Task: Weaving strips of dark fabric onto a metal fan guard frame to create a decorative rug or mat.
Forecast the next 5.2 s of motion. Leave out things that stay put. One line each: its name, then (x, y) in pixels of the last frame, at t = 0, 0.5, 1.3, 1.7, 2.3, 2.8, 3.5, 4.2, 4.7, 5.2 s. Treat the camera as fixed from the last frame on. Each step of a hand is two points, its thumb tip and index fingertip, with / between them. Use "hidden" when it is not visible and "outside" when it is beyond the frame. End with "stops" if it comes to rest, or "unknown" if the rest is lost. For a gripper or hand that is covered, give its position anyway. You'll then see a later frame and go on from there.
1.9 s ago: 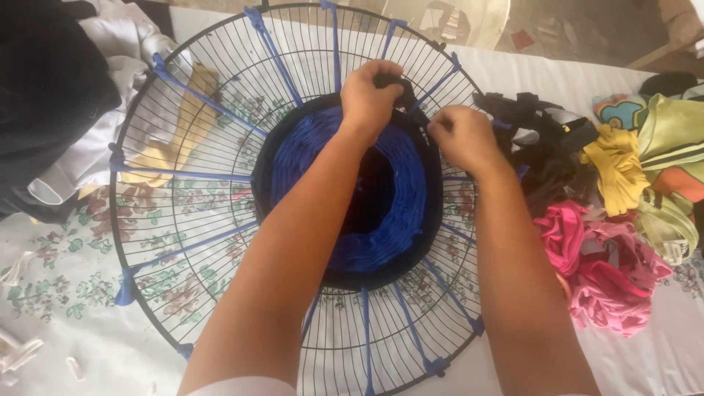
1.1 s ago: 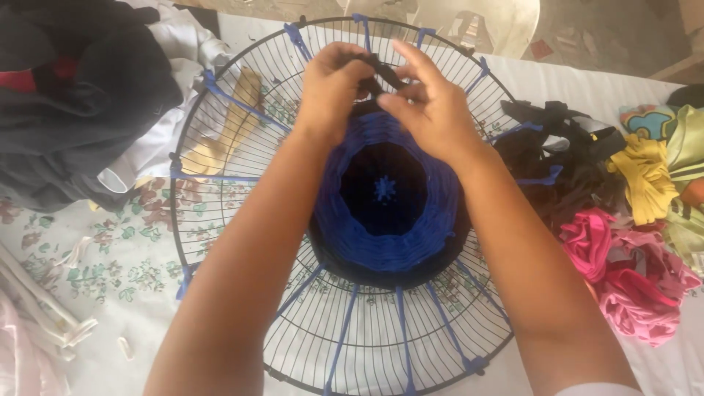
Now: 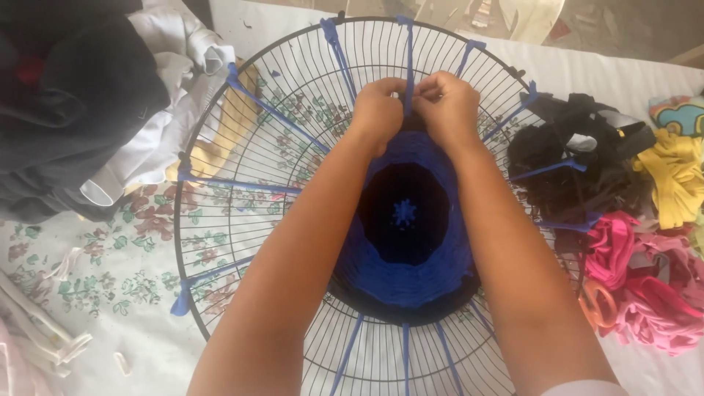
round wire fan guard with woven mat: (404, 215) (404, 215) (404, 215) (404, 215) (404, 215) (404, 215) (404, 215) (404, 215) (404, 215) (419, 220)
black fabric strip: (416, 97) (405, 95) (341, 111) (319, 130) (322, 134) (317, 158) (324, 161) (310, 185) (351, 207) (317, 241)
left hand: (393, 105)/(414, 91) (383, 83)/(380, 79) (334, 123)/(333, 109) (293, 131)/(276, 109) (325, 142)/(327, 126) (296, 174)/(302, 169) (313, 174)/(309, 169) (291, 195)/(292, 190) (332, 212)/(348, 203) (345, 155)/(334, 166)
right hand: (416, 99)/(418, 89) (467, 79)/(461, 54) (418, 106)/(433, 79) (318, 137)/(311, 115) (333, 134)/(319, 124) (350, 157)/(343, 128) (335, 155)/(327, 150) (326, 153)/(320, 127) (333, 188)/(325, 172) (342, 246)/(330, 227)

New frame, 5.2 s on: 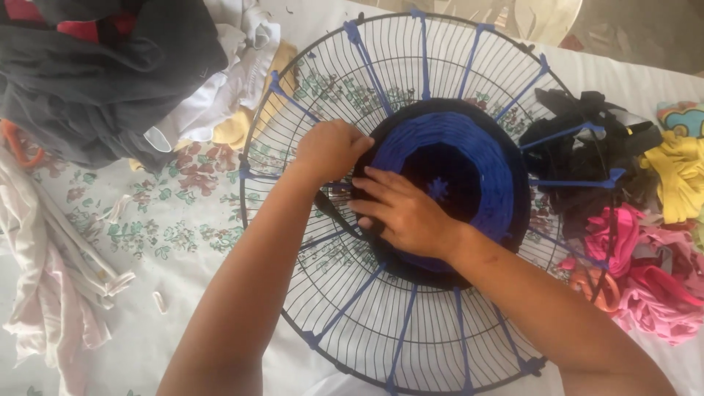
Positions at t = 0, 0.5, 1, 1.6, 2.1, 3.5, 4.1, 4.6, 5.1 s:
round wire fan guard with woven mat: (438, 190) (438, 193) (438, 197) (432, 202) (433, 192) (433, 176) (429, 172) (431, 174) (424, 171)
black fabric strip: (339, 215) (335, 219) (344, 228) (330, 227) (385, 217) (347, 165) (338, 175) (401, 225) (387, 221)
left hand: (368, 140)/(356, 151) (375, 147)/(364, 155) (370, 129)/(359, 133) (376, 124)/(373, 125) (375, 138)/(374, 126) (358, 129)/(359, 128) (354, 126)/(357, 128) (352, 130)/(358, 128) (335, 142)/(321, 148)
right hand: (362, 221)/(352, 202) (345, 262)/(323, 240) (346, 258)/(322, 239) (345, 261)/(318, 242) (423, 230)/(414, 222) (338, 212)/(325, 199) (335, 212)/(319, 195) (426, 236)/(421, 223) (409, 225)/(397, 214)

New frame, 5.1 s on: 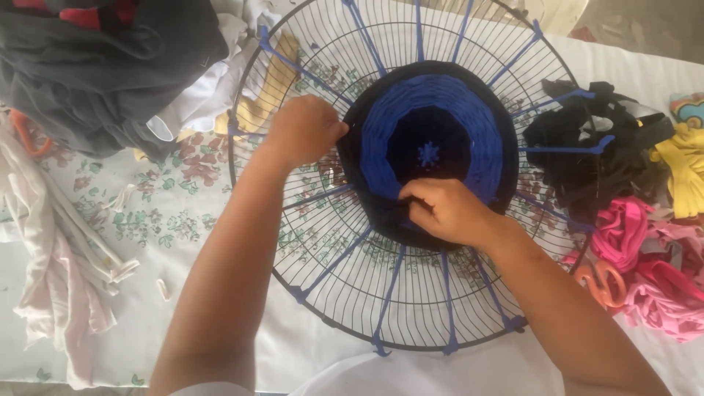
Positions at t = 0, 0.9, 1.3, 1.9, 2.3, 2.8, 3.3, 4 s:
round wire fan guard with woven mat: (428, 155) (422, 155) (425, 150) (422, 141) stops
black fabric strip: (391, 205) (404, 231) (395, 194) (434, 168) (441, 161) (437, 168) (436, 171) (437, 160)
left hand: (341, 127)/(327, 132) (336, 156)/(338, 139) (355, 127)/(337, 137) (417, 164)/(420, 156) (428, 178)/(428, 158) (432, 154)/(440, 162) (432, 165)/(426, 167) (428, 146)/(431, 156)
right hand: (412, 209)/(401, 198) (421, 238)/(419, 239) (420, 203)/(416, 190) (458, 171)/(446, 155) (455, 157)/(449, 133) (454, 160)/(446, 129) (458, 158)/(448, 126) (448, 157)/(446, 155)

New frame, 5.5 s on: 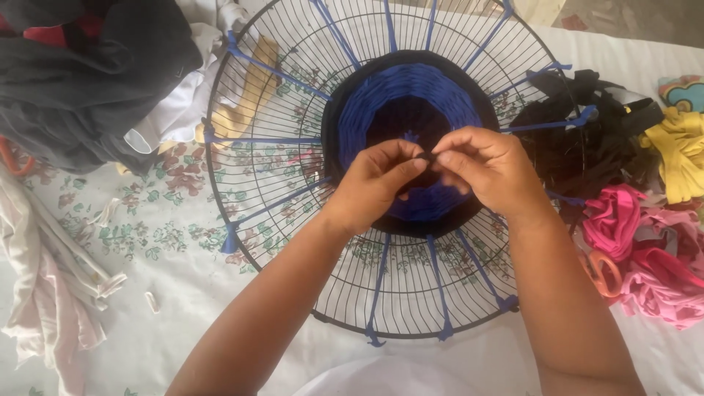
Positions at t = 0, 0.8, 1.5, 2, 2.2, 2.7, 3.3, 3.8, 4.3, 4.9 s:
black fabric strip: (426, 163) (430, 170) (424, 172) (424, 172) (424, 169) (422, 172) (428, 190) (439, 185) (396, 139) (318, 149)
black fabric strip: hidden hidden hidden hidden hidden hidden hidden (608, 143) (412, 125) (385, 113)
left hand: (422, 162)/(428, 163) (422, 173)/(422, 167) (417, 177)/(420, 172) (416, 168)/(421, 172) (418, 172)/(422, 168) (426, 178)/(423, 182) (433, 196)/(433, 186) (444, 194)/(448, 186) (427, 147)/(422, 108) (301, 101)/(292, 89)
right hand: (443, 156)/(437, 152) (445, 164)/(440, 161) (432, 178)/(430, 166) (431, 178)/(420, 141) (429, 167)/(426, 136) (427, 173)/(424, 146) (482, 160)/(483, 156) (608, 143)/(614, 138) (417, 116)/(419, 111) (455, 138)/(454, 111)

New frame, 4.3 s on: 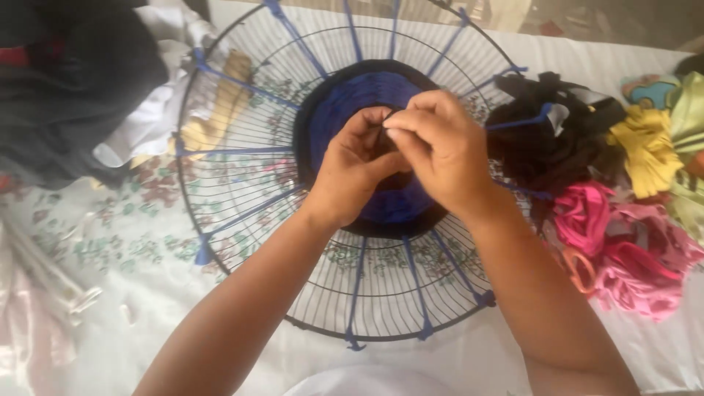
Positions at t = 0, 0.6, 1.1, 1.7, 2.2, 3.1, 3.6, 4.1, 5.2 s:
black fabric strip: (374, 148) (300, 161) (309, 144) (339, 144) (361, 144) (352, 141) (348, 141) (357, 141) (375, 146)
black fabric strip: (388, 134) (365, 123) (391, 145) (418, 146) (398, 149) (386, 138) (382, 151) (390, 141) (394, 154)
left hand: (405, 155)/(398, 117) (281, 114)/(272, 103) (335, 133)/(307, 103) (365, 129)/(350, 99) (387, 147)/(381, 128) (381, 139)/(368, 129) (372, 134)/(353, 129) (377, 142)/(359, 134) (382, 146)/(377, 123)
right hand: (392, 126)/(394, 121) (434, 145)/(432, 118) (424, 184)/(424, 170) (450, 126)/(437, 121) (410, 156)/(402, 145) (395, 142)/(400, 134) (386, 157)/(381, 138) (402, 147)/(397, 142) (406, 145)/(401, 145)

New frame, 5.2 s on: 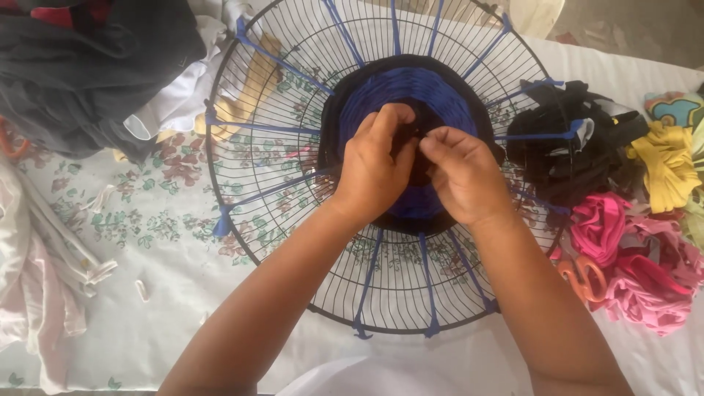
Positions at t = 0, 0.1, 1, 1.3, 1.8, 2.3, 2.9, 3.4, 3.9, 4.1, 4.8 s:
black fabric strip: (404, 139) (400, 137) (414, 139) (413, 138) (415, 149) (414, 144) (418, 143) (400, 142) (414, 143) stops
black fabric strip: (421, 148) (421, 144) (432, 166) (432, 166) (447, 166) (433, 171) (431, 146) (435, 167) (431, 166) (430, 156) (429, 161)
left hand: (411, 139)/(409, 115) (411, 139)/(407, 118) (414, 149)/(422, 138) (410, 147)/(419, 137) (413, 153)/(411, 134) (408, 148)/(413, 139) (412, 147)/(413, 137) (393, 126)/(401, 134) (411, 138)/(415, 134) (420, 145)/(415, 138) (412, 145)/(415, 140)
right hand: (432, 141)/(427, 140) (427, 143)/(429, 144) (426, 142)/(423, 134) (426, 144)/(427, 140) (443, 142)/(445, 136) (422, 149)/(419, 132) (431, 146)/(431, 135) (424, 170)/(425, 162) (429, 147)/(426, 146) (434, 137)/(433, 139) (432, 135)/(429, 137)

